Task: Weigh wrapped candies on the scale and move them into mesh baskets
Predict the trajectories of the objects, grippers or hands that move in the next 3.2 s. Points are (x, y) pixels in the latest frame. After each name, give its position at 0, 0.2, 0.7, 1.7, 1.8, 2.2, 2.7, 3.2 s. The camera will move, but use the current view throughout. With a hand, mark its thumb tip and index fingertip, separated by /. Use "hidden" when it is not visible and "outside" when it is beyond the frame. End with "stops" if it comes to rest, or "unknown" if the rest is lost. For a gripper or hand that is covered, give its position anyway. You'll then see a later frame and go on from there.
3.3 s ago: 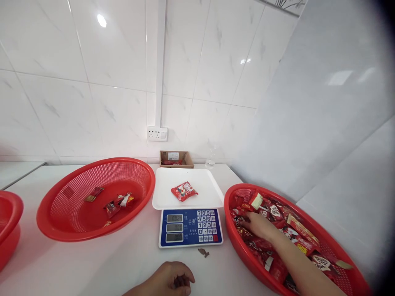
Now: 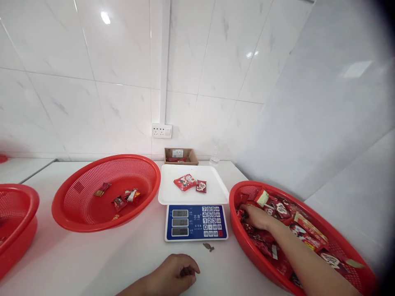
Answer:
small red candy packet: hidden (247, 210) (219, 187) (193, 196) stops
dark red candy packet with white label: hidden hidden hidden hidden hidden hidden (250, 199) (202, 191)
right hand: (249, 221)/(238, 214) (252, 216)/(244, 212) (218, 191)/(219, 189) (218, 194)/(213, 195) (230, 193)/(227, 197) (253, 221)/(241, 214) (254, 199)/(252, 196) (207, 189)/(204, 187)

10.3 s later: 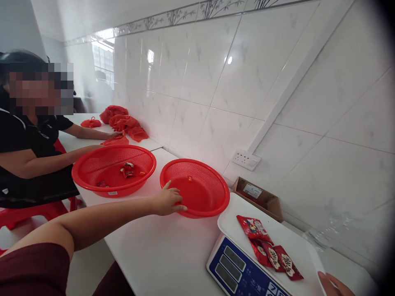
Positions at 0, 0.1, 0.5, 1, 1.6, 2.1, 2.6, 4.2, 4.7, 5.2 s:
large red cartoon candy packet: (252, 227) (252, 227) (252, 227) (252, 227) (263, 240) (213, 212) (180, 193) stops
small red candy packet: (260, 252) (260, 252) (260, 252) (260, 252) (260, 252) (260, 252) (274, 256) hidden hidden hidden
left hand: (187, 208)/(180, 208) (186, 208)/(178, 209) (185, 208)/(179, 209) (248, 241)/(250, 221) (269, 252)/(271, 236) (232, 196)/(234, 194) (282, 274)/(280, 242) unknown

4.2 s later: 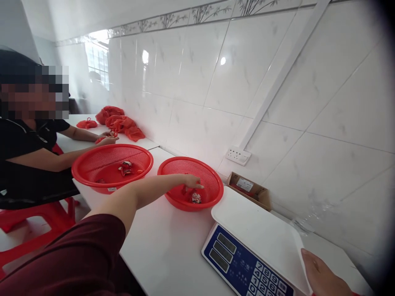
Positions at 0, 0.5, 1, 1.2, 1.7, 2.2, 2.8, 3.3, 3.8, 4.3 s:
handful of red and white candies: hidden hidden hidden hidden hidden hidden hidden outside (288, 262) (244, 221)

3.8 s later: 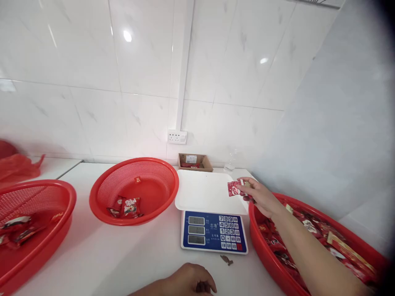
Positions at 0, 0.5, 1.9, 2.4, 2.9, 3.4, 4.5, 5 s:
handful of red and white candies: (234, 205) (202, 195) (196, 192) (200, 193) stops

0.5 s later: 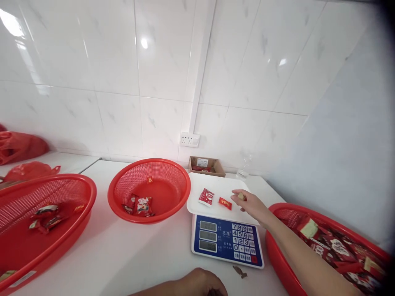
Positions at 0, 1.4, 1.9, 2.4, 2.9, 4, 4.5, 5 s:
right hand: (232, 195)/(230, 193) (207, 205)/(205, 194) (284, 225)/(277, 226) (276, 244)/(267, 239) (272, 245)/(261, 231) (239, 205)/(231, 194) (236, 201)/(232, 196) (228, 200)/(224, 193)

